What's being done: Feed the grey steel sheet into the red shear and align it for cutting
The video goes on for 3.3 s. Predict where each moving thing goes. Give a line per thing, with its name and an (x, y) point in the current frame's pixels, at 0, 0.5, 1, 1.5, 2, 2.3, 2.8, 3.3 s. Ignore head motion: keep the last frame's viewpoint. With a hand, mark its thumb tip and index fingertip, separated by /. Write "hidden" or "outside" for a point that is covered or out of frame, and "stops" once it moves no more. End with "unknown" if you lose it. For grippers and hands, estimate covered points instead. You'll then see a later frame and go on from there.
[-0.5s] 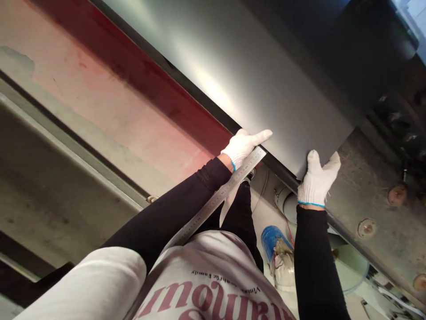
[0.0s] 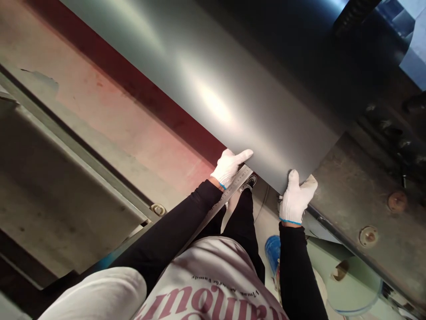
grey steel sheet: (260, 71) (250, 54) (248, 55) (247, 57) (240, 48) (238, 44) (232, 42) outside
right hand: (294, 171)/(307, 171) (291, 173)/(305, 173) (291, 174)/(305, 173) (290, 174)/(304, 172) (282, 171)/(294, 157) (261, 157)/(265, 141) (260, 157)/(264, 140) (257, 157)/(259, 140)

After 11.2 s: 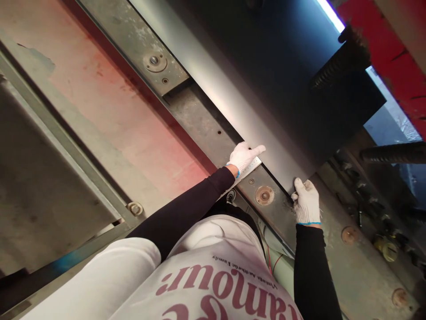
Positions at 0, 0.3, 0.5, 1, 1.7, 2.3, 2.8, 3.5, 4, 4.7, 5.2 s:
grey steel sheet: (266, 71) (268, 67) (268, 66) (265, 65) (252, 51) (237, 40) (203, 5) (218, 59) stops
right hand: (296, 177)/(300, 188) (294, 179)/(298, 189) (293, 179)/(298, 190) (293, 178)/(298, 188) (274, 159)/(279, 145) (262, 160)/(263, 145) (259, 162)/(259, 146) (264, 160)/(261, 147) stops

